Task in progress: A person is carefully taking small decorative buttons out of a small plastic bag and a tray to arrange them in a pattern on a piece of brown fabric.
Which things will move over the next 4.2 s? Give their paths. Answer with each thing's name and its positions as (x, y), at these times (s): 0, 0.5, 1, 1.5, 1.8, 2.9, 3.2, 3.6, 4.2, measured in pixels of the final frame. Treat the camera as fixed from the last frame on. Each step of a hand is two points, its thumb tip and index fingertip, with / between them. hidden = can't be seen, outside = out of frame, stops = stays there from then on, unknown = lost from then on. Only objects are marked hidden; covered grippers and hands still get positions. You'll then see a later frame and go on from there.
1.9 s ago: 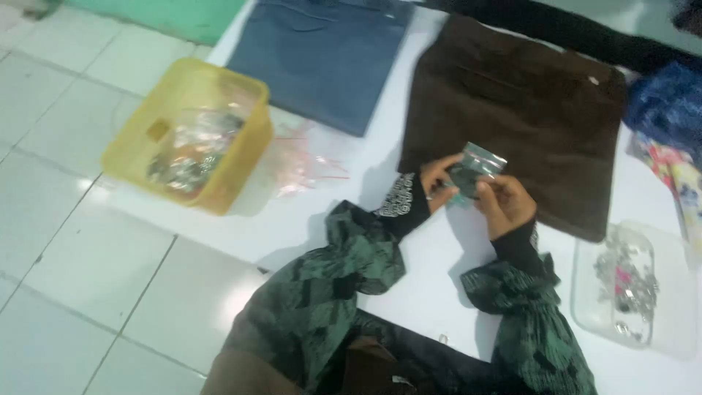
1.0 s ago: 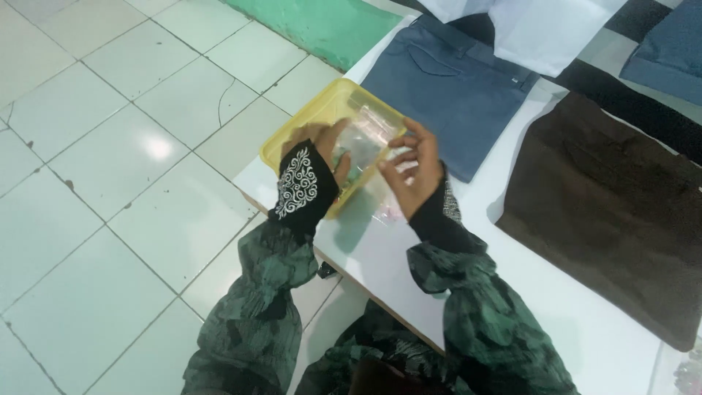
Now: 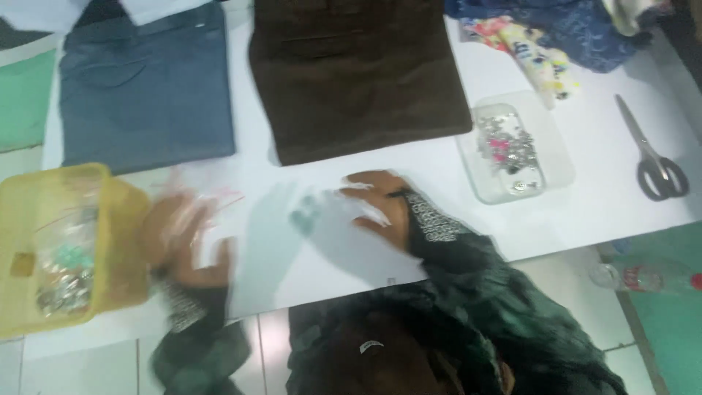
bunch of small silver buttons: hidden hidden hidden hidden (502, 157) (374, 191) (366, 190) stops
left hand: (218, 227)/(199, 193) (501, 193)/(514, 173) (493, 194)/(508, 179) (491, 193)/(512, 178) (491, 193)/(509, 179) (348, 184)/(361, 175) (342, 187)/(360, 176) (376, 217)/(369, 170) (363, 201)/(363, 183)
right hand: (352, 225)/(340, 193) (534, 152)/(525, 133) (514, 167)/(504, 143) (507, 160)/(501, 153) (510, 156)/(501, 152) (374, 194)/(367, 195) (377, 184)/(365, 183) (372, 197)/(367, 179) (376, 185)/(369, 177)

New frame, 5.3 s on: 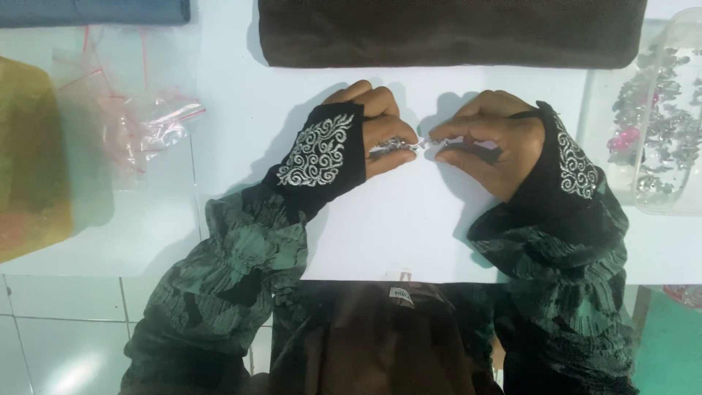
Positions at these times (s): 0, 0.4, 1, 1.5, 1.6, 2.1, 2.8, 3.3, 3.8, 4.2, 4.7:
bunch of small silver buttons: (397, 145) (410, 149) (412, 153) (407, 151) (407, 150) (398, 147) (398, 147) (394, 146) (391, 146) (390, 143) (396, 142)
left hand: (417, 151)/(407, 140) (426, 157)/(420, 139) (425, 152)/(425, 145) (425, 155)/(421, 143) (422, 155)/(420, 143) (418, 165)/(415, 135) (416, 166)/(414, 133) (411, 165)/(406, 130) (415, 167)/(409, 127) (405, 169)/(404, 121) (406, 155)/(405, 132)
right hand: (436, 154)/(435, 135) (431, 149)/(430, 147) (460, 151)/(459, 133) (447, 148)/(449, 143) (455, 136)/(454, 137) (435, 158)/(442, 137) (437, 143)/(443, 137) (413, 160)/(419, 148) (409, 159)/(413, 154) (425, 146)/(432, 142) (436, 132)/(443, 133)

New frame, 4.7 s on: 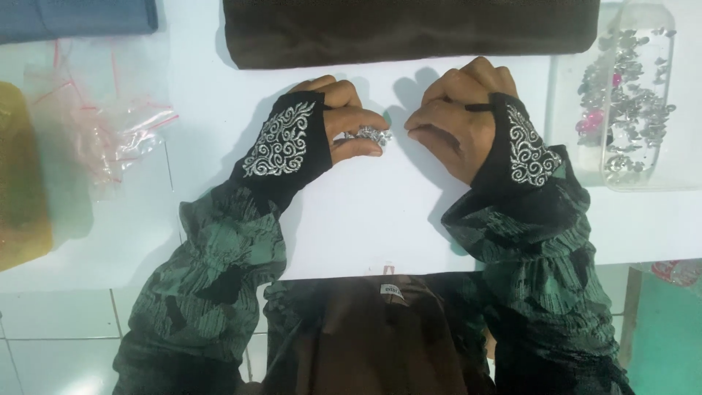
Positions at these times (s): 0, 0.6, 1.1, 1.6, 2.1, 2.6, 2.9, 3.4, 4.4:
left hand: (382, 148)/(380, 125) (389, 152)/(382, 116) (391, 150)/(383, 117) (389, 148)/(385, 116) (389, 149)/(382, 114) (389, 152)/(381, 115) (388, 150)/(381, 115) (389, 154)/(383, 116) (386, 153)/(379, 107)
right hand: (409, 123)/(415, 123) (395, 146)/(400, 131) (399, 133)/(403, 130) (412, 127)/(418, 120) (400, 139)/(402, 129) (397, 139)/(395, 130) (398, 134)/(401, 127) (391, 146)/(394, 140) (392, 128)/(399, 116)

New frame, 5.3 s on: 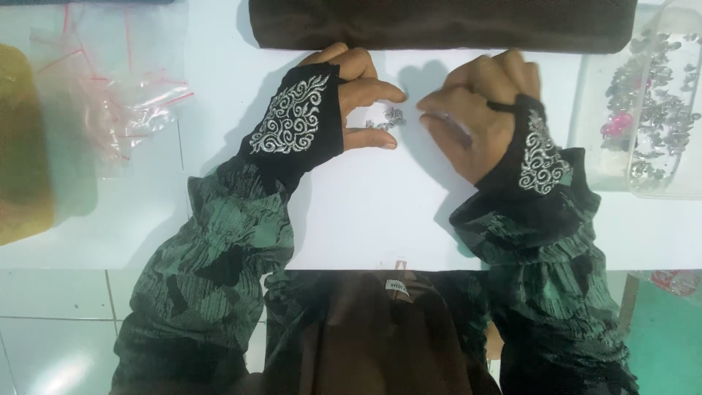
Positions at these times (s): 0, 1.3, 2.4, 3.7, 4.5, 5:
left hand: (399, 143)/(397, 97) (401, 132)/(395, 102) (404, 117)/(397, 111) (382, 91)/(387, 95) (386, 132)/(381, 100) (393, 132)/(391, 102)
right hand: (425, 110)/(426, 104) (410, 122)/(413, 113) (413, 115)/(419, 114) (433, 107)/(436, 104) (397, 118)/(405, 113) (408, 111)/(416, 100)

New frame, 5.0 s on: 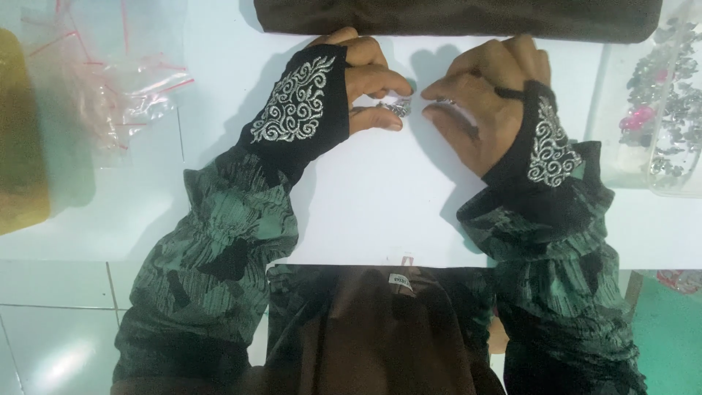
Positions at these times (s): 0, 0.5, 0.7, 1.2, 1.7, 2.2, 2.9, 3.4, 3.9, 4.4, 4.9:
left hand: (406, 125)/(405, 92) (401, 115)/(393, 92) (402, 116)/(394, 93) (401, 113)/(391, 97) (402, 113)/(393, 95) (402, 114)/(395, 94) (404, 114)/(396, 99) (400, 112)/(393, 90) (396, 108)/(389, 91) (399, 105)/(391, 99) (394, 104)/(387, 97)
right hand: (423, 102)/(433, 90) (407, 106)/(412, 94) (414, 102)/(418, 99) (411, 101)/(416, 98) (421, 94)/(426, 88) (415, 101)/(418, 97) (435, 91)/(441, 91) (416, 103)/(417, 98) (414, 106)/(419, 104) (409, 105)/(421, 99) (407, 113)/(422, 94)

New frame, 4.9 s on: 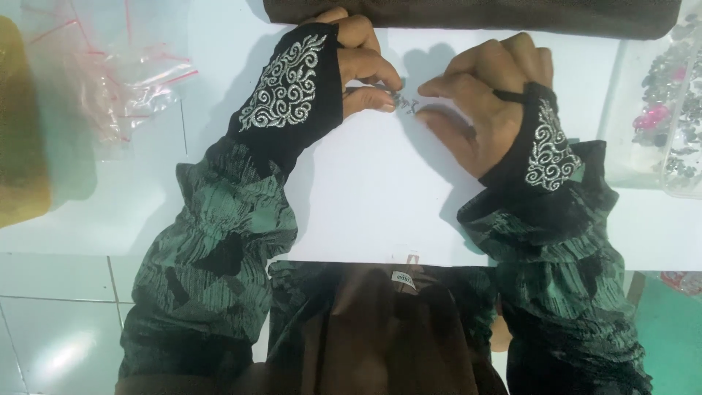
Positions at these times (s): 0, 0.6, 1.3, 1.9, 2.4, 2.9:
bunch of small silver buttons: (404, 101) (401, 100) (434, 97) (469, 90) (460, 94) (458, 96)
left hand: (399, 98)/(392, 90) (401, 97)/(392, 90) (402, 98)/(394, 90) (427, 101)/(419, 91) (434, 101)/(446, 53) (425, 90)/(433, 75)
right hand: (412, 107)/(429, 88) (424, 94)/(430, 88) (427, 97)/(435, 88) (475, 106)/(468, 68) (490, 95)/(470, 76) (499, 91)/(479, 76)

